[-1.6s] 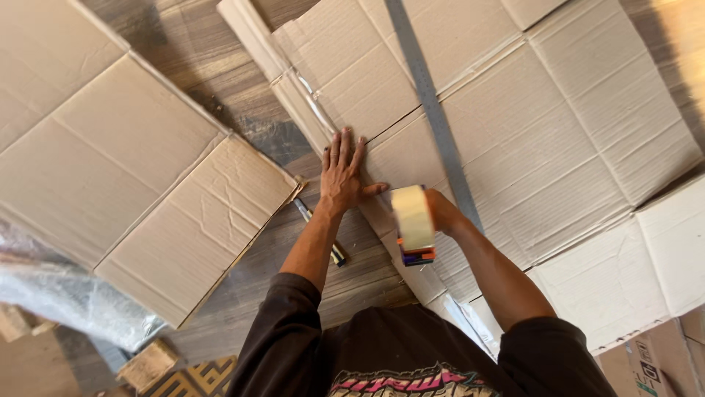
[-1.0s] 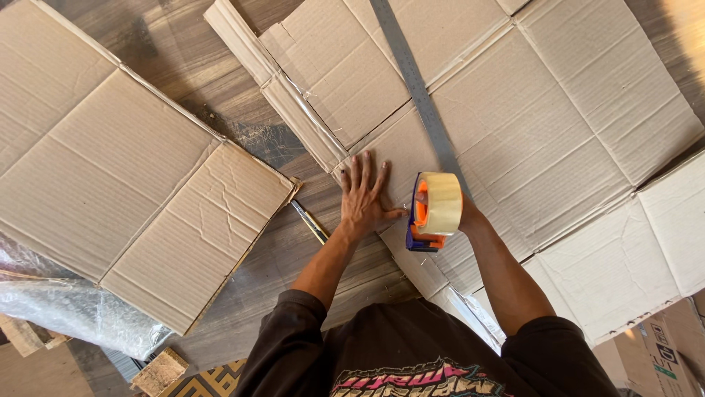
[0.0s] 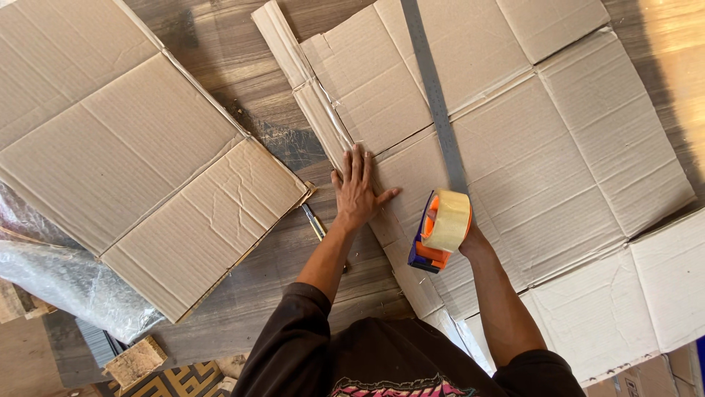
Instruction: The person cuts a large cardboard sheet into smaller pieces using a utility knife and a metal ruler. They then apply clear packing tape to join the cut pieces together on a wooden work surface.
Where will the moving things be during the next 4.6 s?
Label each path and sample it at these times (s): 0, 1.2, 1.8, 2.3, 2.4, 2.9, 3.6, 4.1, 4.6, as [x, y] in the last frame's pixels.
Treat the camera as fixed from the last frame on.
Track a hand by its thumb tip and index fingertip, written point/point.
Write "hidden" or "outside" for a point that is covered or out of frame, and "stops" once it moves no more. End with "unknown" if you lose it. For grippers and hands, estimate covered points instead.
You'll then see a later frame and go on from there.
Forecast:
orange and blue tape dispenser: [441, 229] [377, 216] [376, 211] [387, 204] [386, 199] [398, 137] [464, 127] stops
piece of clear tape: hidden hidden hidden [346, 175] [350, 181] [387, 219] [342, 149] [318, 71] [299, 62]
left hand: [400, 192]/[369, 154] [376, 201]/[378, 191] [361, 191]/[366, 192] [324, 174]/[333, 175] [347, 183]/[354, 181] [381, 223]/[388, 223] [341, 146]/[340, 138] [301, 82]/[287, 80] [285, 70]/[280, 75]
right hand: [431, 227]/[430, 210] [395, 247]/[394, 220] [376, 226]/[382, 191] [389, 211]/[395, 187] [384, 201]/[392, 183] [400, 146]/[418, 125] [357, 180]/[359, 164] [338, 66]/[341, 68] [322, 45]/[324, 40]

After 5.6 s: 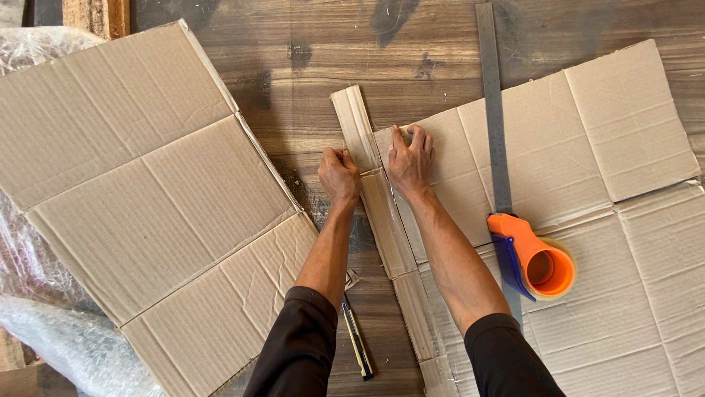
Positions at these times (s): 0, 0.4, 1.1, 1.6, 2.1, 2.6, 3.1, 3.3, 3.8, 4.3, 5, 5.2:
orange and blue tape dispenser: [531, 260] [531, 260] [531, 260] [531, 260] [531, 260] [514, 260] [472, 279] [465, 273] [446, 246] [493, 200] stops
piece of clear tape: [372, 165] [369, 156] [375, 156] [376, 159] [380, 146] stops
piece of clear tape: hidden hidden hidden hidden hidden hidden hidden [424, 273] [428, 275] [388, 246] [379, 180] [375, 169]
left hand: [345, 152]/[345, 158] [344, 150]/[340, 154] [368, 147]/[356, 148] [366, 159]/[368, 133] [384, 167]/[373, 139] [467, 222]/[447, 192] [450, 255]/[450, 262] [416, 256]/[420, 260] [435, 295]/[439, 297] [400, 233]/[399, 235] [355, 181]/[349, 180] [358, 176]/[352, 174]
right hand: [393, 148]/[393, 130] [385, 149]/[395, 129] [385, 149]/[393, 131] [380, 158]/[385, 138] [418, 195]/[441, 175] [507, 287]/[536, 256] [484, 306]/[493, 267] [479, 304]/[486, 266] [454, 269]/[474, 255] [448, 217]/[474, 200] [398, 172]/[404, 166] [397, 162]/[398, 160]

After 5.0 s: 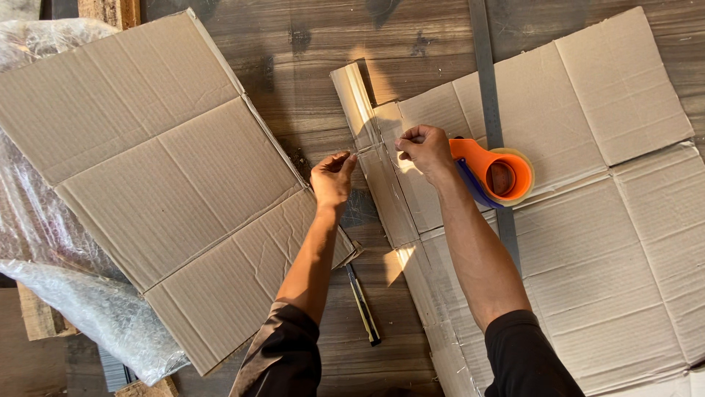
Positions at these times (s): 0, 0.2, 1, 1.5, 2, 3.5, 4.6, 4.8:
yellow and black utility knife: [362, 303] [362, 303] [362, 303] [362, 303] [362, 303] [362, 303] [377, 224] [379, 170]
piece of clear tape: [377, 153] [373, 146] [373, 149] [374, 151] [377, 147] [374, 171] stops
left hand: [354, 157]/[349, 156] [358, 154]/[352, 153] [359, 154]/[353, 155] [360, 155]/[345, 144] [372, 146]/[373, 156] [348, 250]/[339, 249] [360, 228]/[353, 222] [359, 185]/[342, 174]
right hand: [395, 145]/[401, 140] [394, 139]/[396, 137] [389, 151]/[388, 141] [381, 156]/[388, 143] [381, 158]/[386, 147] [360, 254]/[367, 231] [387, 243]/[387, 251] [390, 184]/[396, 188]

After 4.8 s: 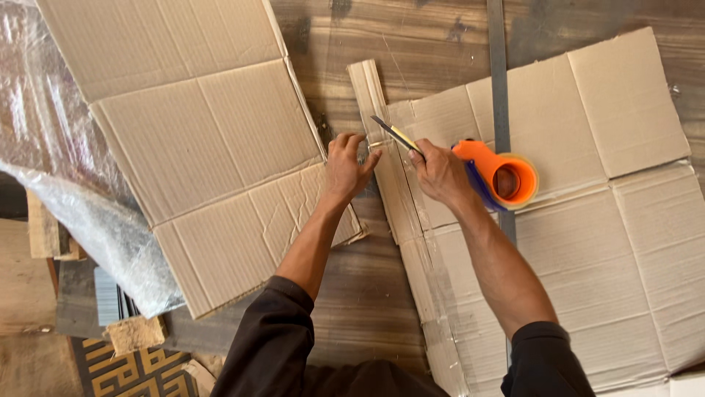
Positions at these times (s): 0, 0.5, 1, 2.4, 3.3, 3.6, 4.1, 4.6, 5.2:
yellow and black utility knife: [402, 139] [426, 89] [468, 223] [474, 135] [438, 199] [427, 221] [413, 221] [415, 214] [412, 209]
large cardboard sheet with taped edge strip: [567, 276] [567, 276] [564, 280] [620, 114] [657, 134] [673, 166] stops
left hand: [381, 151]/[365, 138] [385, 156]/[385, 104] [362, 181]/[392, 120] [395, 181]/[372, 127] [410, 213]/[403, 182] [414, 217]/[399, 186] [400, 200]/[398, 191] stops
right hand: [412, 152]/[416, 158] [431, 110]/[442, 113] [467, 226]/[478, 234] [474, 147]/[489, 149] [433, 217]/[438, 217] [422, 242]/[424, 235] [410, 243]/[412, 243] [410, 235]/[416, 240] [405, 235]/[412, 236]

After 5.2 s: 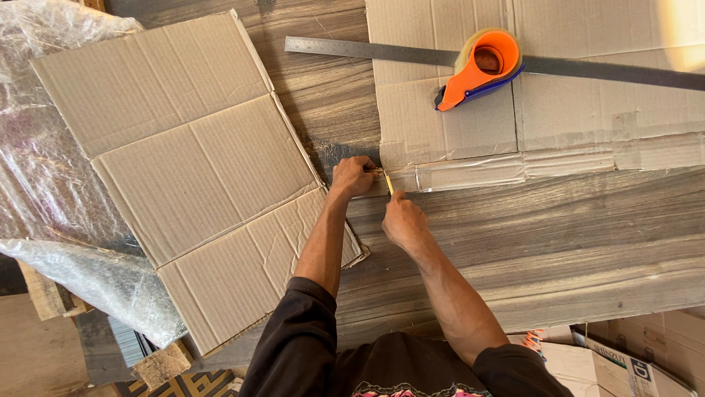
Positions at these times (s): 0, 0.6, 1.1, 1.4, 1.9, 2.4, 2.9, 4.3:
yellow and black utility knife: [389, 184] [390, 185] [391, 194] [388, 196] [390, 214] [393, 225] [393, 204] [396, 243]
small cardboard offcut: hidden hidden hidden hidden hidden hidden [375, 187] [365, 170]
left hand: [377, 175]/[373, 171] [379, 176]/[377, 172] [377, 176]/[375, 170] [376, 178]/[373, 172] [375, 176]/[375, 171] [377, 180]/[372, 170] [373, 208]/[368, 179] [376, 189]/[357, 162]
right hand: [389, 211]/[396, 210] [390, 218]/[399, 209] [395, 223]/[396, 221] [395, 221]/[394, 220] [396, 242]/[396, 241] [394, 251]/[401, 252] [390, 224]/[397, 229] [395, 268]/[399, 269]

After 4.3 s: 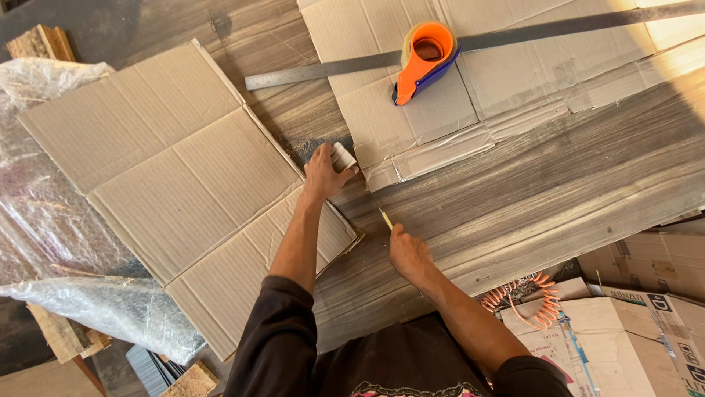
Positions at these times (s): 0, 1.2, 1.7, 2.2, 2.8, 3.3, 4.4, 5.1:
orange and blue tape dispenser: [424, 61] [424, 61] [424, 61] [424, 61] [424, 61] [424, 61] [435, 100] [450, 142]
yellow and black utility knife: [387, 219] [415, 238] [565, 191] [548, 169] [508, 158] [494, 156] [427, 98] [433, 139]
long metal ruler: [479, 41] [479, 41] [479, 41] [479, 41] [479, 41] [479, 41] [493, 65] [422, 16]
large cardboard sheet with taped edge strip: [529, 53] [529, 53] [559, 8] [558, 15] [543, 20] [537, 20] [533, 5] [533, 5]
left hand: [357, 173]/[334, 152] [364, 217]/[349, 207] [365, 171]/[353, 168] [375, 200]/[370, 195] [389, 215]/[377, 199] [370, 219]/[373, 213] [338, 117]/[325, 107] [370, 74]/[350, 77]
right hand: [391, 243]/[395, 244] [406, 258]/[411, 257] [539, 209]/[545, 209] [524, 192]/[535, 187] [487, 186]/[499, 172] [474, 182]/[497, 171] [434, 130]/[443, 111] [437, 169]/[450, 152]

